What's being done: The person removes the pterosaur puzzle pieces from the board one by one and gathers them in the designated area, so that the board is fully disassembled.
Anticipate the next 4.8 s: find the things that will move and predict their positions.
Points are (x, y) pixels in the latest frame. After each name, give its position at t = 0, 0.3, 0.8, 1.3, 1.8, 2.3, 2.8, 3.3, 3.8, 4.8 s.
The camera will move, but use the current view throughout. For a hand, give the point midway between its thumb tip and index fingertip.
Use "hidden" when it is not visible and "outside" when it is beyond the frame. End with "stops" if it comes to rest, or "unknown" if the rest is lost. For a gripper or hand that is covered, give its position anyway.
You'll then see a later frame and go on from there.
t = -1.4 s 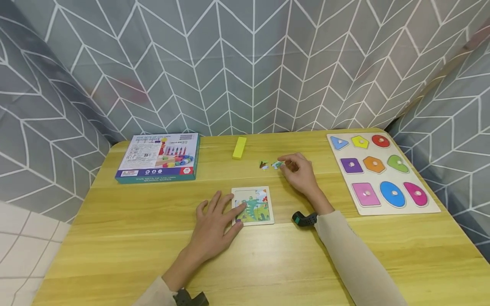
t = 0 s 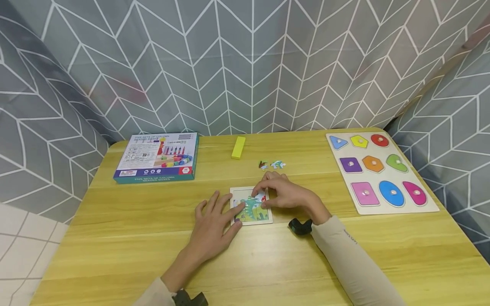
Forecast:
pale blue corner puzzle piece: (261, 194) (261, 194) (260, 194) (260, 193) (260, 192) (260, 191) (272, 180) (295, 166) stops
right hand: (255, 203) (255, 203) (254, 200) (256, 194) (255, 192) (256, 192) (269, 181) (292, 165) stops

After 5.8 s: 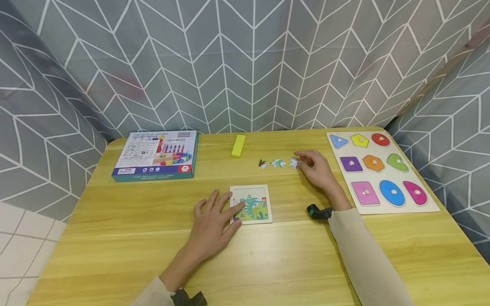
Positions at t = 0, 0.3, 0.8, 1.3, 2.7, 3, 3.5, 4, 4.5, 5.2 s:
square wooden puzzle board: (251, 204) (251, 204) (251, 204) (251, 204) (251, 204) (251, 204) (251, 204) (251, 204) (250, 202) (238, 196)
light blue edge puzzle piece: (239, 202) (239, 202) (239, 202) (239, 202) (240, 204) (240, 203) (239, 204) (240, 199) (261, 179) (267, 179)
right hand: (294, 158) (279, 163) (245, 197) (241, 201) (241, 202) (239, 203) (237, 203) (239, 197) (260, 177) (267, 178)

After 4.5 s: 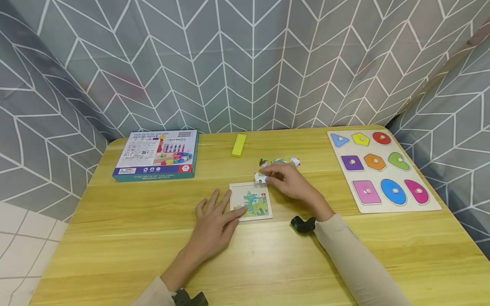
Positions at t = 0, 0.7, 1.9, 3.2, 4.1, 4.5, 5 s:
square wooden puzzle board: (250, 201) (239, 195) stops
teal center puzzle piece: (250, 201) (250, 201) (250, 201) (250, 201) (250, 201) (231, 194) (231, 194)
left hand: (240, 215) (227, 210) stops
right hand: (260, 176) (268, 177) (265, 178) (258, 175) (236, 191) stops

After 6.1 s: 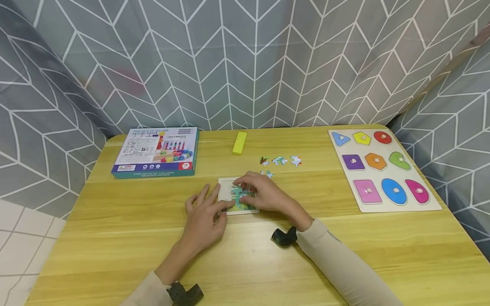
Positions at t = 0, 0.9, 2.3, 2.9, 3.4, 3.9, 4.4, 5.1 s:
teal center puzzle piece: (238, 194) (239, 191) (278, 169) (282, 175) stops
right hand: (234, 193) (237, 190) (277, 168) (280, 174) (281, 175) (281, 175) (273, 174) (253, 188)

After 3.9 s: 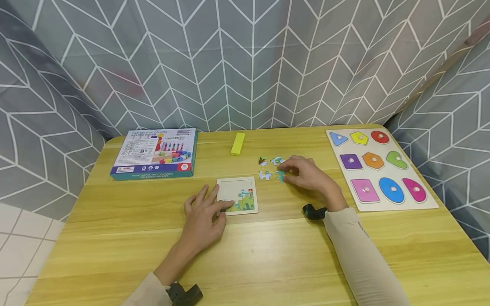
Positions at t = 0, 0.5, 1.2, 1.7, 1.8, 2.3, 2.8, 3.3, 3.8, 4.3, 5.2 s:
right hand: (279, 175) (271, 174) (251, 189) (246, 197) (245, 198) (244, 199) (244, 199) (243, 199) (243, 198) stops

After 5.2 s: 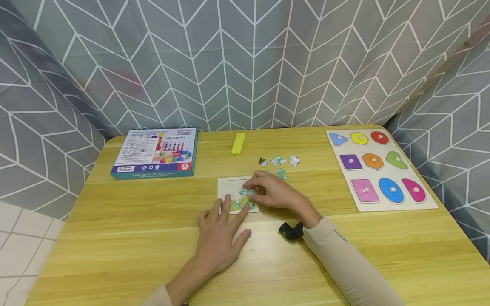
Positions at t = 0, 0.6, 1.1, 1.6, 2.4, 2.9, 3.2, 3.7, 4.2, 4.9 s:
teal and red puzzle piece: (247, 192) (268, 172) (291, 166) (297, 174) stops
right hand: (244, 195) (266, 173) (290, 167) (296, 175) (296, 175) (296, 175) (296, 173) (284, 171) (251, 190) (239, 199)

